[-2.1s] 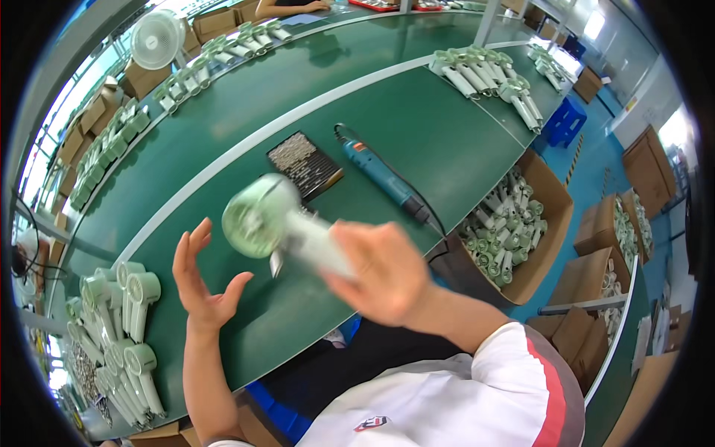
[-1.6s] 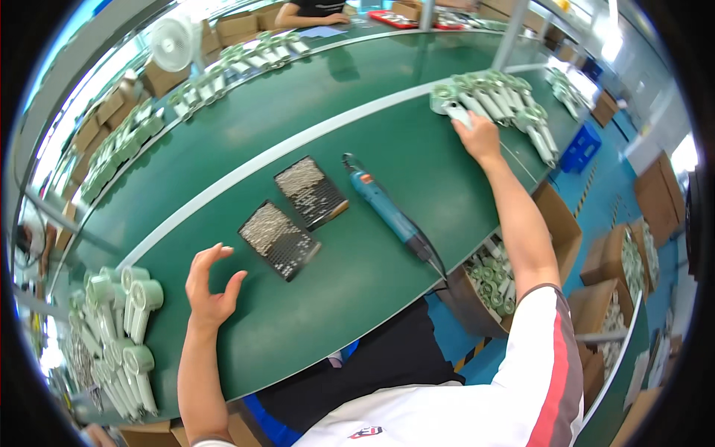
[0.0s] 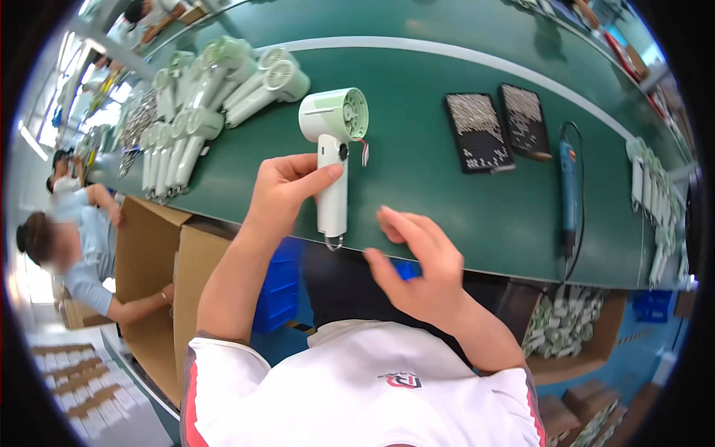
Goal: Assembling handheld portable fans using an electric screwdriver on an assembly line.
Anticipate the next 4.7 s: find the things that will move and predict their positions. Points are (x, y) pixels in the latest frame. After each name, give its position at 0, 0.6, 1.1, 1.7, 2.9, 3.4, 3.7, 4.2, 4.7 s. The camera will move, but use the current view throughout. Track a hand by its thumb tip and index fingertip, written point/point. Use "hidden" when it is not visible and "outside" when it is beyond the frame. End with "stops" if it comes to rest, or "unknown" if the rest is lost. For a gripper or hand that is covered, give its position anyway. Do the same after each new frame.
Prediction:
pale green handheld fan: (333, 156) (424, 152) (422, 134) (441, 108) (436, 125) stops
teal electric screwdriver: (570, 196) (570, 196) (574, 186) (634, 198) (577, 110) (572, 105) (566, 94) (573, 99) (576, 100)
left hand: (333, 166)/(335, 166) (431, 171)/(427, 174) (434, 151)/(430, 157) (456, 134)/(456, 137) (453, 149)/(441, 149) stops
right hand: (390, 249)/(402, 213) (430, 215)/(429, 185) (570, 193)/(584, 192) (645, 178)/(632, 169) (591, 67)/(568, 69) (577, 63)/(558, 69) (558, 54)/(543, 68) (569, 58)/(553, 68) (577, 62)/(560, 68)

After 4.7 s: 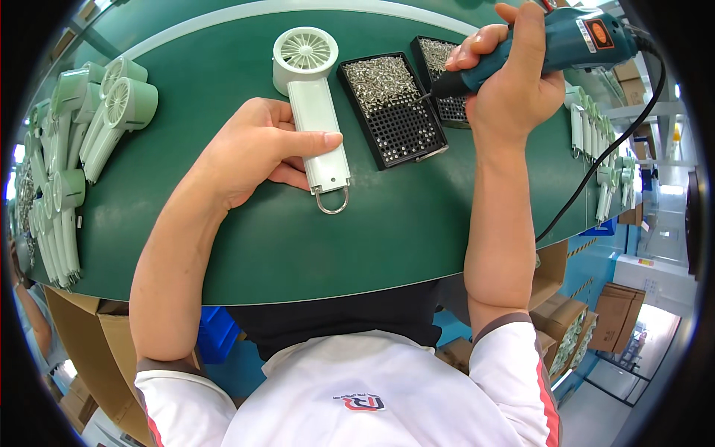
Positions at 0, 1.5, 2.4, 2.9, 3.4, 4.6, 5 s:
pale green handheld fan: (314, 112) (306, 108) (306, 108) (306, 108) (310, 115) (330, 112) (328, 113)
teal electric screwdriver: (531, 54) (539, 108) (539, 111) (545, 114) (527, 143) (533, 150) (505, 139)
left hand: (342, 138)/(327, 137) (344, 165)/(333, 129) (355, 162)/(354, 149) (356, 164)/(353, 150) (329, 142)/(295, 156) (354, 131)/(342, 147) (355, 133)/(345, 149)
right hand: (533, 4)/(500, 8) (616, 94)/(547, 36) (613, 97)/(540, 33) (614, 105)/(541, 30) (624, 121)/(500, 11) (612, 158)/(441, 30) (540, 107)/(412, 49)

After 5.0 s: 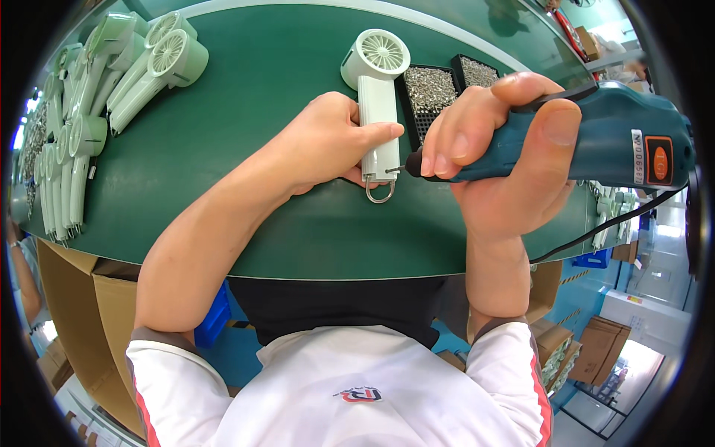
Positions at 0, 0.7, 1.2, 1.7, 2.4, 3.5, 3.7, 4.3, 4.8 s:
pale green handheld fan: (378, 106) (379, 103) (341, 115) (352, 166) (367, 181) (386, 187) (384, 187) (383, 189) (356, 188)
teal electric screwdriver: (547, 143) (556, 133) (531, 97) (425, 94) (414, 103) (449, 106) (447, 112) (452, 125) (390, 66)
left hand: (401, 128)/(384, 142) (402, 126)/(392, 138) (328, 159)/(298, 144) (343, 204)/(311, 197) (337, 153)/(380, 74) (354, 148)/(394, 105) (354, 147)/(396, 107) (350, 168)/(391, 103) (333, 168)/(361, 89)
right hand: (573, 125)/(490, 68) (533, 112)/(470, 81) (487, 91)/(484, 79) (396, 120)/(416, 110) (388, 143)/(398, 115) (407, 155)/(421, 108) (401, 154)/(418, 112) (409, 129)/(423, 115) (387, 146)/(386, 139)

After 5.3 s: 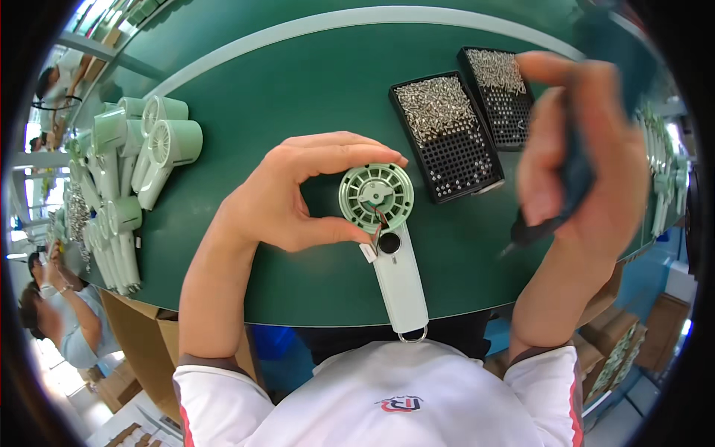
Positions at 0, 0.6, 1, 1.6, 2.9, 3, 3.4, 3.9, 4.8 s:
pale green handheld fan: (391, 248) (400, 247) stops
teal electric screwdriver: (581, 145) (606, 130) (600, 126) (602, 120) (619, 165) (602, 179) (436, 237) (482, 185) (671, 184)
left hand: (366, 237)/(396, 159) (372, 234)/(399, 162) (369, 235)/(393, 161) (371, 236)/(392, 157) (380, 228)/(402, 160) stops
right hand: (589, 83)/(520, 71) (635, 104)/(582, 66) (592, 79)/(549, 58) (562, 74)/(536, 77) unknown

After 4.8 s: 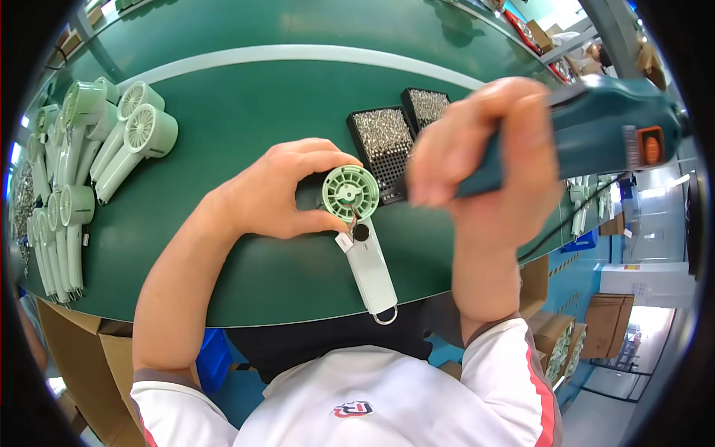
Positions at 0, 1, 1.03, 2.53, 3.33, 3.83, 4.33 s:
teal electric screwdriver: (542, 140) (520, 137) (520, 137) (516, 149) (486, 145) (498, 143) (511, 138)
right hand: (508, 109)/(457, 89) (490, 110)/(474, 107) (489, 110)/(474, 108) (565, 106)/(517, 68) (437, 109)/(417, 122) (426, 127)/(416, 126) (468, 104)/(455, 101)

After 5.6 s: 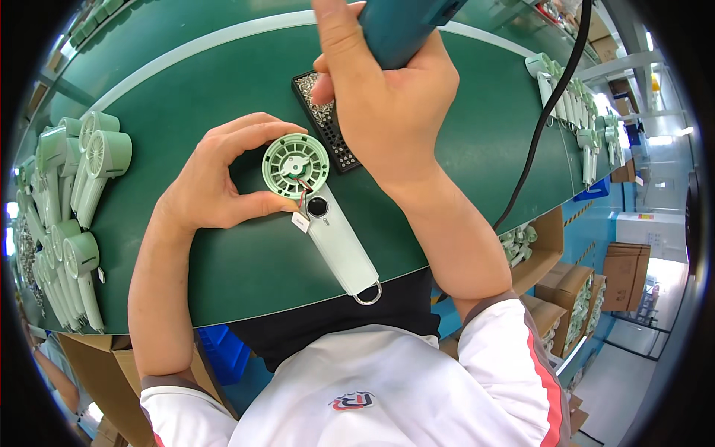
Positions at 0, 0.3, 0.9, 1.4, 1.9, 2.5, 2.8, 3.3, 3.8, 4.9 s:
pale green handheld fan: (321, 217) (322, 217) (322, 216) (323, 216) (323, 216) (325, 215) (330, 215) (336, 213) (337, 214) (355, 199)
teal electric screwdriver: (391, 39) (414, 54) (380, 39) (405, 52) (420, 53) (465, 46) (506, 58) (450, 22) (427, 30) (359, 20)
left hand: (292, 207)/(300, 133) (293, 208)/(301, 136) (294, 204)/(300, 133) (295, 204)/(303, 135) (296, 206)/(304, 136) (295, 206)/(305, 133) (300, 202)/(311, 131) (305, 200)/(308, 131) (308, 202)/(308, 131) (329, 192)/(322, 121)
right hand: (310, 14)/(331, 20) (324, 60)/(335, 55) (300, 35)/(320, 46) (319, 53)/(328, 54) (328, 52)/(335, 53) (388, 10)/(373, 13) outside outside outside (300, 17)/(303, 31)

